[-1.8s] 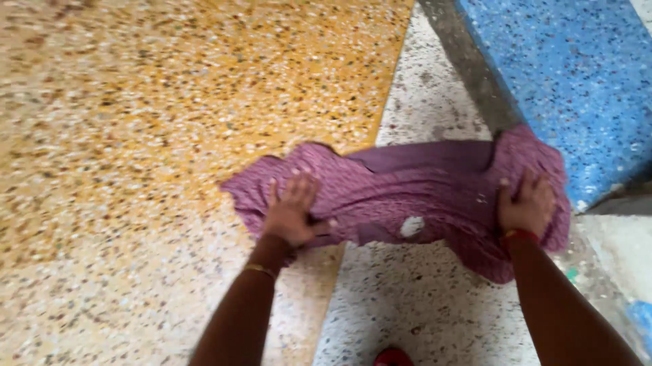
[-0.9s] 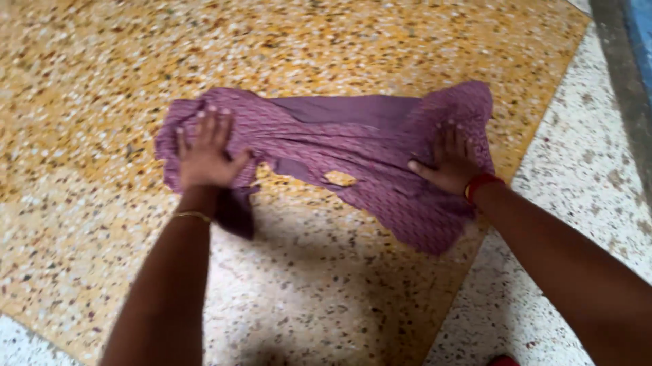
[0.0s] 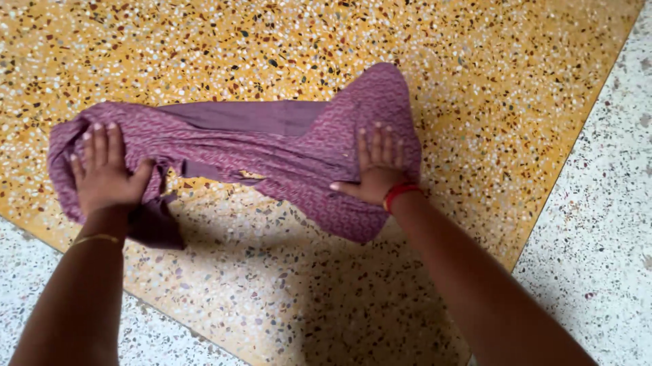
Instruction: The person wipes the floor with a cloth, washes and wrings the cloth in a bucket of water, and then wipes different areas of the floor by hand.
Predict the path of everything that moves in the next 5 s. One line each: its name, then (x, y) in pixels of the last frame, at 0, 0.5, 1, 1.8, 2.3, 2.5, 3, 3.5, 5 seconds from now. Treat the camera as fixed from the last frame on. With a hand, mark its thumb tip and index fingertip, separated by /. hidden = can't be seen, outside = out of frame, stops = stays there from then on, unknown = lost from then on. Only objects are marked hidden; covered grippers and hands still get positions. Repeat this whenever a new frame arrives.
purple patterned cloth: (250, 147) (257, 160) (328, 206) (593, 236) (633, 239) (630, 235) (617, 217) (619, 213) (612, 219)
left hand: (154, 162)/(115, 124) (172, 190)/(137, 166) (283, 216)/(245, 195) (541, 242)/(537, 197) (593, 236)/(585, 193) (591, 237)/(582, 193) (588, 236)/(579, 193) (588, 236)/(580, 193) (587, 243)/(581, 195)
right hand: (334, 188)/(365, 130) (334, 194)/(360, 136) (405, 238)/(410, 194) outside outside outside outside outside (645, 128)/outside

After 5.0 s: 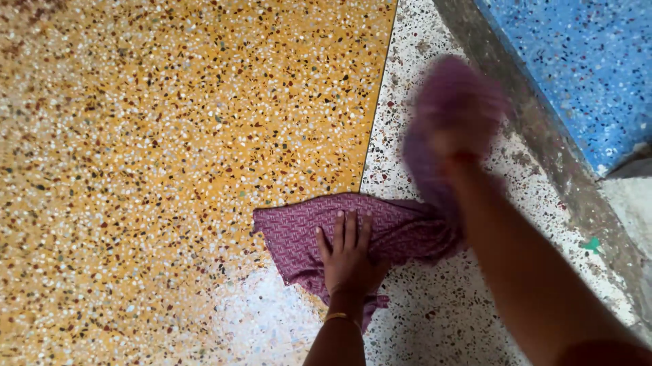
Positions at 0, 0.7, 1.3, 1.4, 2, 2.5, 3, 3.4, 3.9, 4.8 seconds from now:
purple patterned cloth: (423, 222) (397, 213) (437, 228) (442, 238) (404, 246) (399, 238) (464, 276) (483, 299) (459, 318) outside
left hand: (388, 262)/(368, 213) (386, 258)/(360, 223) (387, 258)/(363, 219) (384, 262)/(364, 220) (383, 271)/(372, 235) (376, 288)/(362, 251) (413, 337)/(407, 299) outside/(437, 327) (386, 365)/(385, 326) outside
right hand: (441, 107)/(472, 99) (439, 110)/(443, 92) (564, 233)/(593, 206) (576, 257)/(609, 227) (474, 296)/(477, 285) (467, 211)/(472, 185) (575, 265)/(604, 233) (586, 320)/(623, 298) (548, 351)/(586, 337) (157, 349)/(155, 304)

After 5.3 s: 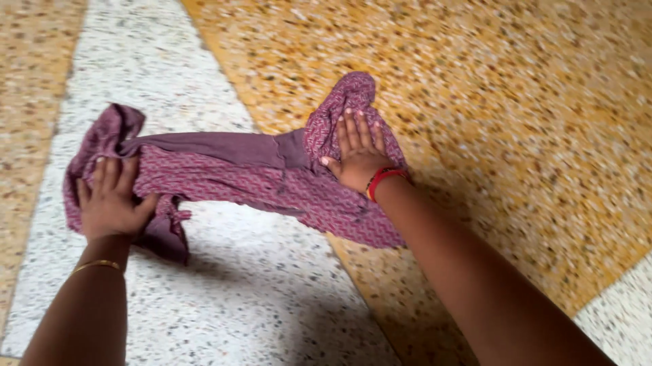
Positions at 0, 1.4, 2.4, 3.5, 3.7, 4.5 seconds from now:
purple patterned cloth: (234, 171) (314, 40) (217, 31) (225, 64) (199, 95) (121, 246)
left hand: (159, 194)/(130, 152) (319, 1)/outside (172, 23)/outside (179, 122)/(130, 90) (138, 148)/(83, 121) (57, 288)/outside
right hand: (324, 158)/(341, 119) (294, 98)/(313, 58) (295, 84)/(314, 54) (314, 91)/(328, 54) (298, 112)/(317, 78) (216, 274)/(232, 232)

